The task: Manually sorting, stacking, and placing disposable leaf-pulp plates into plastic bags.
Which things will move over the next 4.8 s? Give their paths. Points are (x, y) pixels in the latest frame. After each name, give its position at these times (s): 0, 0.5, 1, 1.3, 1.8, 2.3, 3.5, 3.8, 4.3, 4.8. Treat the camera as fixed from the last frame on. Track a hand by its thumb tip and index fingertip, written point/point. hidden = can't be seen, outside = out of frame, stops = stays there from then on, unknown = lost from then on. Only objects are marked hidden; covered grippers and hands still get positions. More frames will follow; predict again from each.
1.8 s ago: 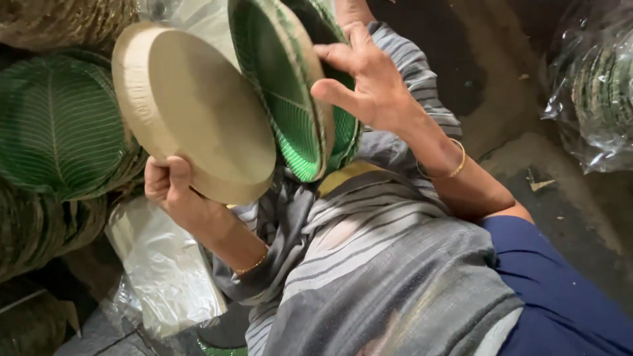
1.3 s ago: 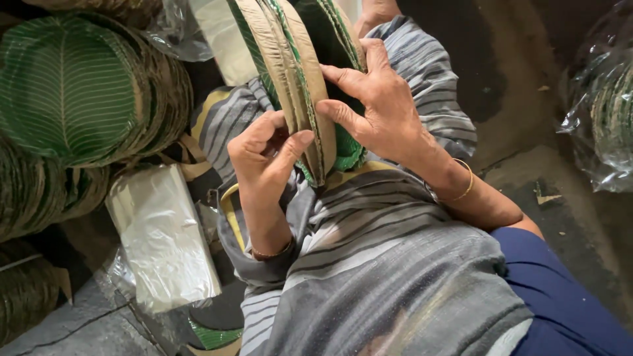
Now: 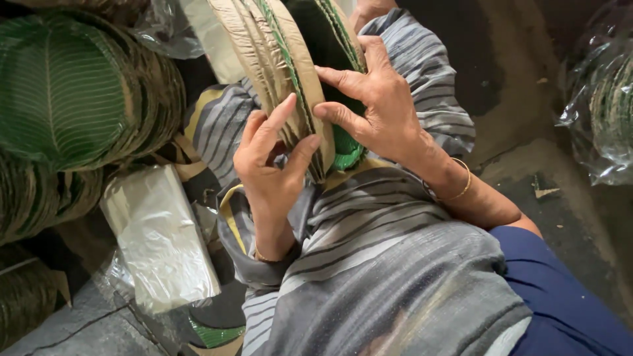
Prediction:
stack of green leaf-print plates: (295, 84) (295, 87) (290, 81) (265, 91) (286, 82) (290, 84) (274, 76) (333, 60) (434, 71) (448, 82)
left hand: (319, 139)/(289, 95) (319, 141)/(294, 96) (297, 137)/(282, 95) (177, 169)/(144, 122) (273, 138)/(226, 101) (287, 137)/(253, 110) (292, 134)/(283, 105) (383, 147)/(369, 91) (370, 10)/outside (413, 28)/(410, 21)
right hand: (316, 114)/(317, 65) (316, 114)/(316, 67) (318, 127)/(317, 68) (341, 104)/(340, 53) (312, 127)/(317, 60) (312, 128)/(316, 62) (328, 123)/(316, 40) (383, 93)/(390, 23) (500, 92)/(518, 71) unknown

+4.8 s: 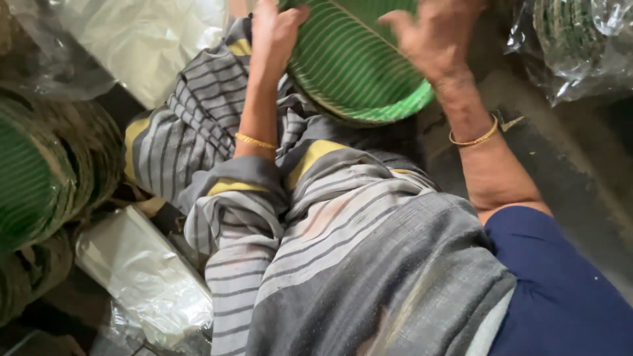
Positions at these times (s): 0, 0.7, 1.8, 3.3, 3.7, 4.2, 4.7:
stack of green leaf-print plates: (358, 49) (370, 40) (362, 35) (350, 48) (361, 48) (363, 54) (354, 56)
clear plastic bag: hidden hidden (100, 38) (100, 38) (100, 38) (114, 28) (111, 37)
left hand: (301, 8)/(296, 2) (272, 19)/(298, 33) (276, 14)/(272, 23) (264, 13)/(264, 34) (268, 16)/(266, 15) (150, 58)/(129, 55) (153, 60)/(131, 57)

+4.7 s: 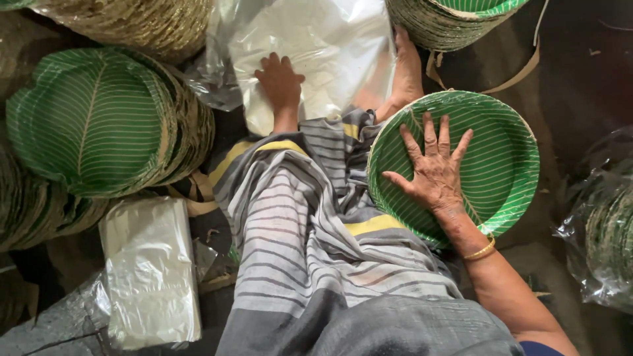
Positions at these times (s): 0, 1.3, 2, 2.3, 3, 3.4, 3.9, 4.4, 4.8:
clear plastic bag: (312, 57) (318, 62) (496, 228) (505, 210) (543, 224) outside (614, 233) outside outside
left hand: (300, 78)/(288, 67) (295, 64)/(297, 61) (429, 252)/(447, 242) (394, 187)/(387, 175) (350, 140)/(352, 141) (463, 203)/(473, 183) (443, 183)/(442, 183) (508, 191)/(524, 158) (424, 196)/(465, 162)
right hand: (384, 177)/(402, 126) (390, 174)/(411, 125) (548, 193)/(537, 174) (560, 191)/(554, 190) (549, 195)/(537, 197) (491, 188)/(491, 189) (491, 194)/(472, 204) (494, 201)/(575, 162) (540, 207)/(532, 206)

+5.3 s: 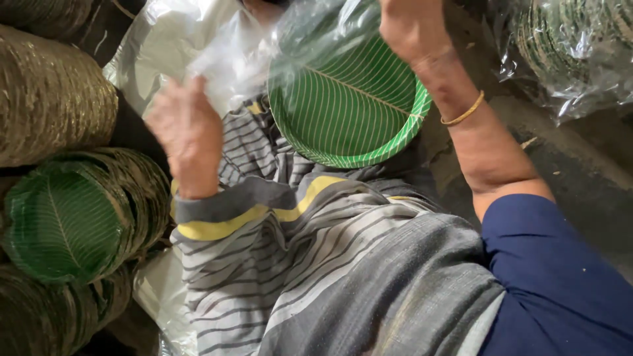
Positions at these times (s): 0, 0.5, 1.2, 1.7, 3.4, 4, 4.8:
stack of green leaf-print plates: (351, 81) (351, 81) (358, 89) (367, 98) outside outside hidden
clear plastic bag: (287, 44) outside (329, 7) (352, 32) (604, 1) outside hidden
left hand: (190, 97)/(193, 89) (237, 34)/outside (277, 84)/(276, 91) (296, 117)/(280, 123) (284, 148)/(284, 153) outside (261, 43)/(259, 43)
right hand: (392, 12)/(389, 13) outside (410, 11)/outside (449, 38)/(441, 35) outside (341, 126)/(341, 107) (350, 98)/(330, 63)

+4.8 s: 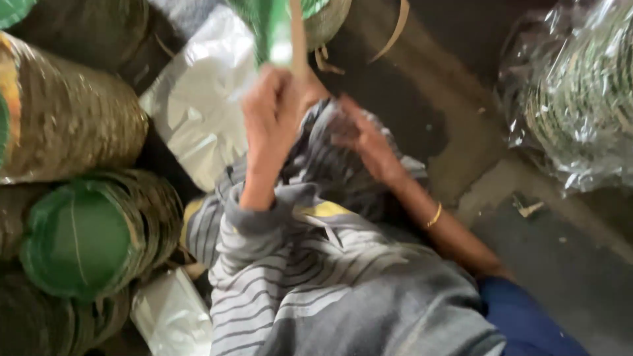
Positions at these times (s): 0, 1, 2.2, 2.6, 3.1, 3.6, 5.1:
green leaf-print plates with tan rim: (280, 30) (311, 145) (309, 177) (313, 174) hidden hidden hidden
green leaf-print plates with crinkled rim: (77, 240) (77, 240) (68, 292) (55, 306) (339, 158) (358, 152) (368, 145)
left hand: (289, 84)/(287, 83) (288, 223)/(287, 213) (108, 287)/(114, 273) (25, 331)/(36, 345) (384, 203)/(379, 198) (405, 170)/(370, 127) (405, 171)/(377, 122)
right hand: (361, 139)/(345, 105) (386, 124)/(372, 91) (357, 177)/(342, 155) (359, 174)/(346, 143) (423, 135)/(408, 126) (400, 144)/(410, 123) (407, 111)/(414, 106)

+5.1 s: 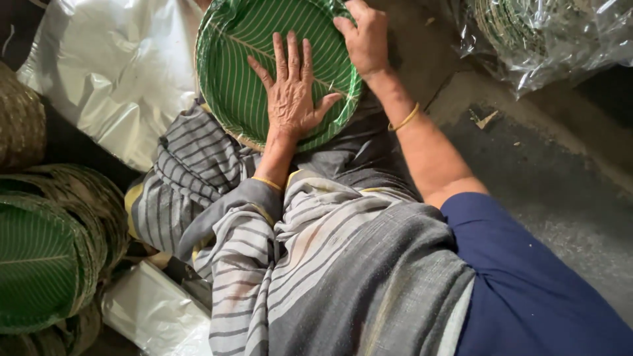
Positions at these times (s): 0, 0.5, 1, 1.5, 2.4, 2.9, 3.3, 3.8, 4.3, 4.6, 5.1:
green leaf-print plates with crinkled rim: (279, 64) (284, 65) (279, 63) (286, 56) (289, 73) (256, 98) (253, 99) (254, 96) (254, 95) (257, 92) (258, 90)
left hand: (342, 95)/(299, 40) (345, 98)/(306, 41) (346, 93)/(313, 41) (345, 98)/(327, 50) (262, 74)/(198, 57) outside outside outside outside outside outside
right hand: (332, 20)/(339, 13) (335, 29)/(337, 0) (352, 42)/(360, 20) (334, 2)/outside (353, 64)/(341, 49) (313, 120)/(303, 92) (313, 121)/(301, 94) (313, 118)/(301, 95) stops

